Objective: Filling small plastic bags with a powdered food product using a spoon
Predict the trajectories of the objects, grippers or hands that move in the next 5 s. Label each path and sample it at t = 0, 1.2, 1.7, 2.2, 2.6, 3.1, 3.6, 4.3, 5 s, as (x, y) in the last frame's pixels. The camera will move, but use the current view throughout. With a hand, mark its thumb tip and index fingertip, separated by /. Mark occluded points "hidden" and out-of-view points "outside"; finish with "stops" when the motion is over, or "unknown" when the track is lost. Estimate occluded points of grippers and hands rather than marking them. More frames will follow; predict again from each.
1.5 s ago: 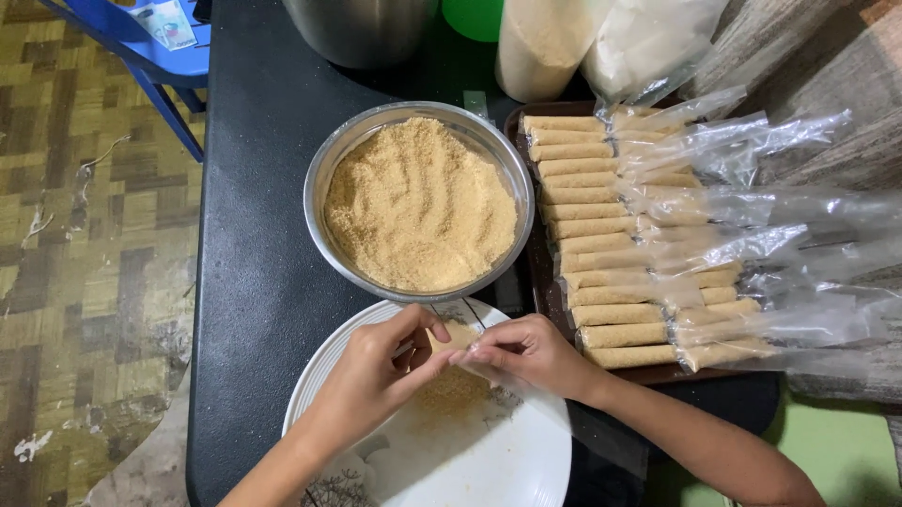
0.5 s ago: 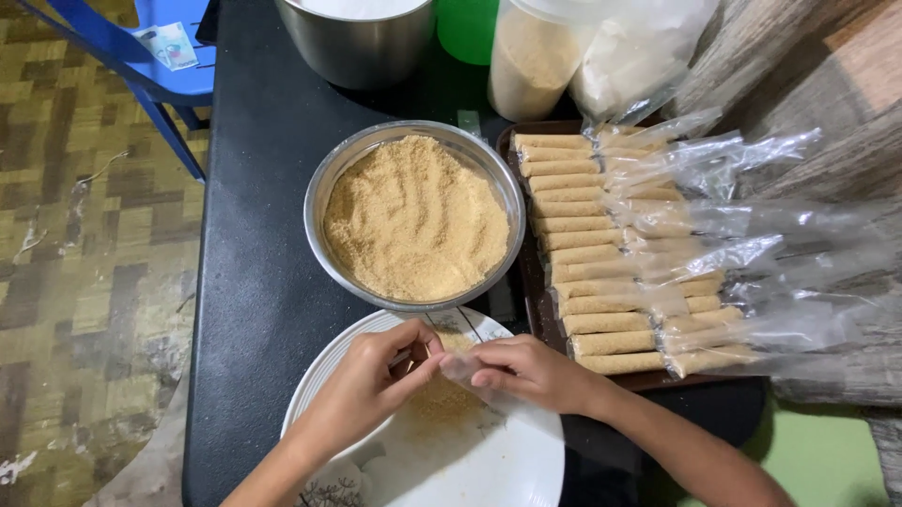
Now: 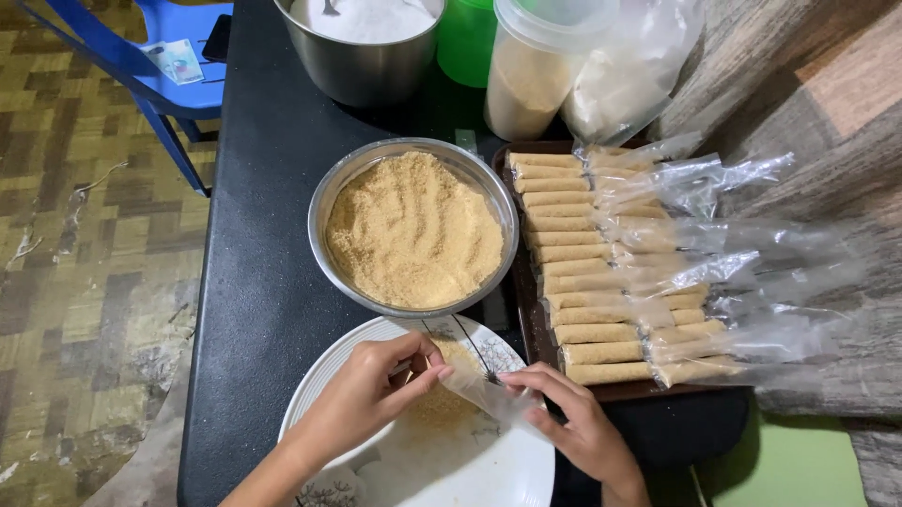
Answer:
narrow clear empty plastic bag: (505, 403) (497, 405) (500, 414) (504, 417) (503, 411) (503, 412) (503, 416) (501, 416) (506, 422)
right hand: (527, 412)/(501, 381) (494, 409)/(486, 387) (497, 416)/(488, 397) (501, 418)/(489, 399) (498, 409)/(485, 388) (499, 416)/(485, 399) (508, 423)/(488, 402) (504, 420)/(496, 399) (525, 441)/(512, 403)

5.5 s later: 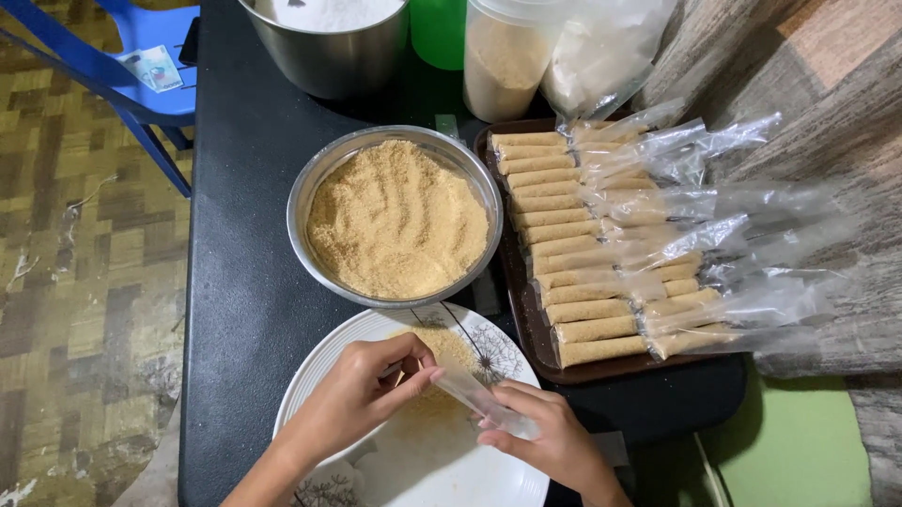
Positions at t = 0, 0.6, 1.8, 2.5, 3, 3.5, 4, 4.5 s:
narrow clear empty plastic bag: (498, 410) (495, 408) (504, 403) (511, 420) (526, 420) (518, 421) (514, 415) (520, 398)
small grey plastic spoon: hidden (388, 371) (391, 376) hidden hidden hidden hidden (356, 358)
left hand: (442, 373)/(433, 382) (440, 373)/(433, 383) (445, 379)/(442, 382) (443, 393)/(440, 396) (445, 392)/(445, 393) (444, 398)/(453, 391) (431, 380)/(444, 362) (362, 309)/(407, 311)
right hand: (481, 437)/(473, 415) (480, 429)/(473, 394) (493, 417)/(482, 381) (542, 457)/(528, 423) (609, 479)/(590, 436) (474, 399)/(450, 342) (447, 409)/(443, 391) (464, 358)/(434, 362)

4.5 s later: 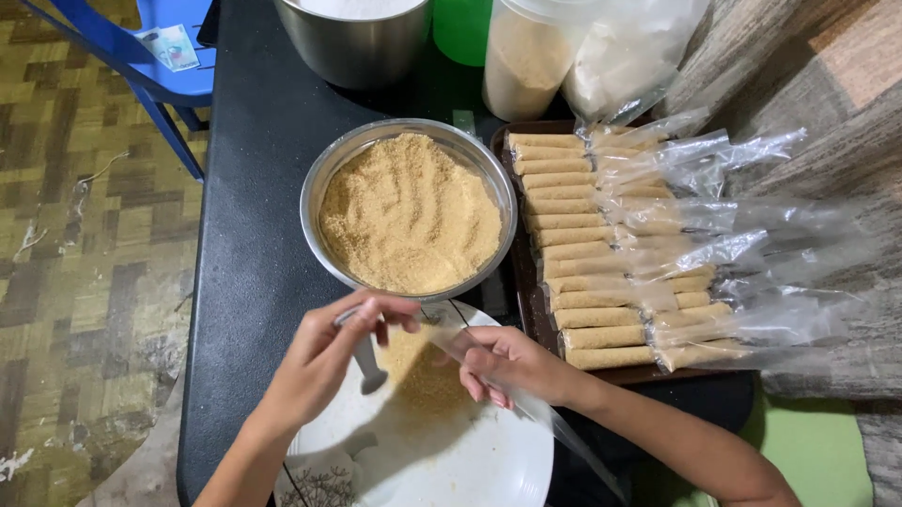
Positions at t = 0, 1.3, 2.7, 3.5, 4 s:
small grey plastic spoon: (364, 352) (388, 250) (402, 196) (420, 224) hidden
left hand: (372, 304)/(416, 307) (376, 266)/(384, 265) (391, 208)/(396, 208) (408, 235)/(415, 231) (435, 178)/(433, 185)

